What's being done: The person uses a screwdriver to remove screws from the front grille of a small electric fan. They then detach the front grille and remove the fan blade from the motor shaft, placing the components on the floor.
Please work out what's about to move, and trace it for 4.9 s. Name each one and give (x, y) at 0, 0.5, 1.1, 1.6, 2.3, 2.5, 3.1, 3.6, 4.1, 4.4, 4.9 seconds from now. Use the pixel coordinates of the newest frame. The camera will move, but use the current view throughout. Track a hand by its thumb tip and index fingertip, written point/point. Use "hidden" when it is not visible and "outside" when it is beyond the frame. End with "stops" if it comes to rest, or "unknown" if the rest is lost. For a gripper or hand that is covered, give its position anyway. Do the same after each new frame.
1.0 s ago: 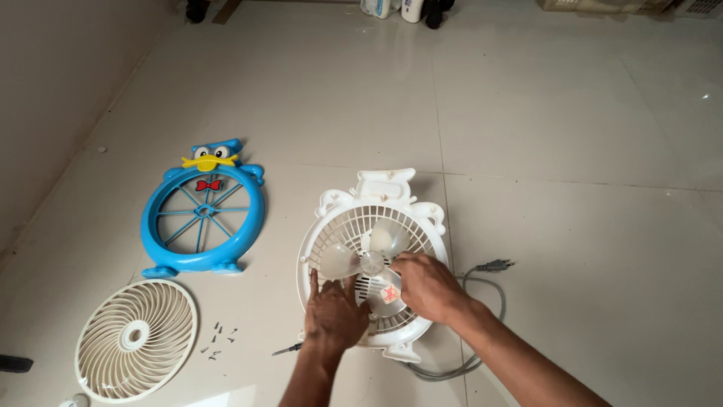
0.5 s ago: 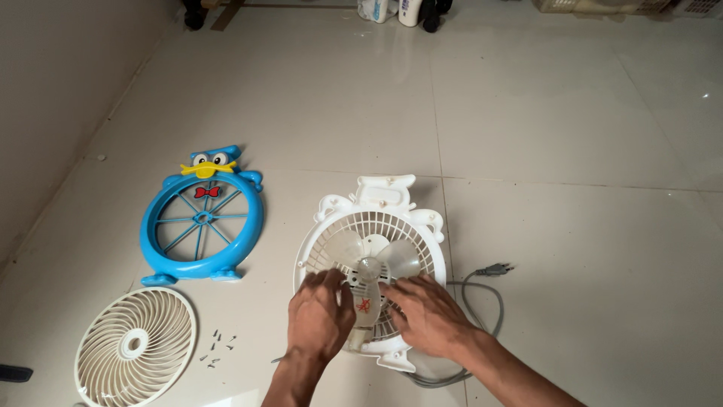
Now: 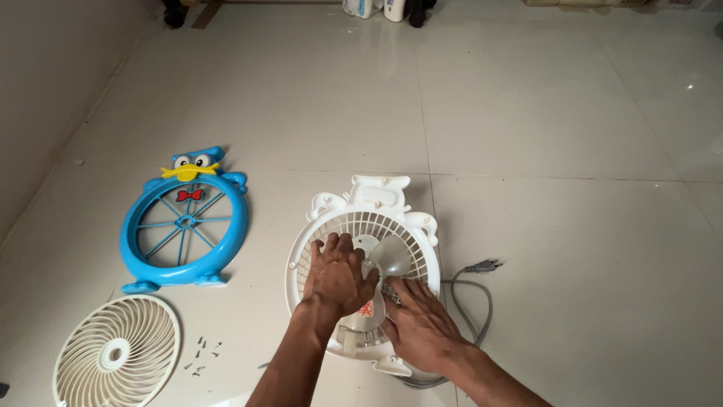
translucent three-blade fan propeller with red sticker: (368, 271) (367, 272) (361, 279) (355, 277) (335, 259) (338, 258) (322, 237) (259, 244) (93, 301) outside outside
left hand: (373, 274)/(355, 261) (392, 281)/(356, 252) (381, 283)/(358, 270) (383, 290)/(352, 272) (340, 243)/(335, 234) (335, 239)/(339, 243) (264, 275)/(272, 256) (125, 299)/(110, 255) outside outside outside
right hand: (386, 322)/(386, 299) (391, 324)/(386, 307) (388, 326)/(381, 305) (388, 330)/(395, 330) (389, 312)/(385, 301) (399, 284)/(381, 282) (405, 250)/(388, 260) (401, 286)/(384, 282) (307, 315)/(290, 305) (230, 305)/(219, 314) (140, 314)/(138, 302)

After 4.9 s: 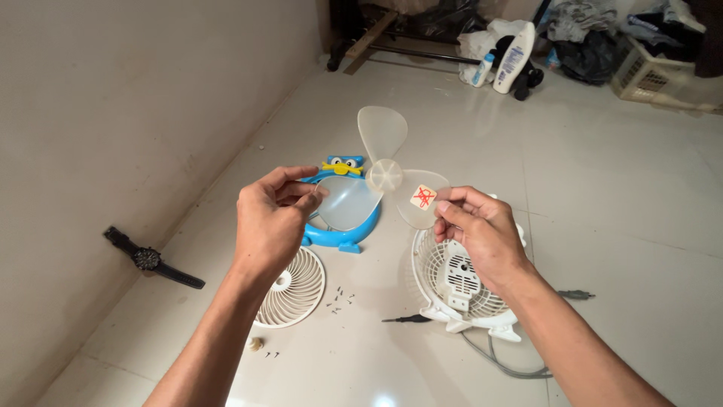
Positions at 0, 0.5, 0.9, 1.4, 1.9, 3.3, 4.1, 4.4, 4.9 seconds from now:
translucent three-blade fan propeller with red sticker: (385, 175) (336, 197) (311, 213) (288, 224) (263, 229) (248, 227) stops
left hand: (315, 194)/(314, 169) (265, 224)/(269, 198) (239, 244)/(244, 218) (231, 257)/(228, 234) (214, 257)/(212, 238) (225, 236)/(188, 213) (316, 184)/(312, 168) (397, 200)/(392, 176) (403, 282)/(409, 271)
right hand: (442, 204)/(432, 202) (386, 222)/(378, 218) (355, 234)/(349, 232) (326, 236)/(322, 228) (295, 241)/(299, 224) (270, 214)/(287, 185) (405, 173)/(411, 155) (500, 192)/(503, 174) (521, 263)/(521, 248)

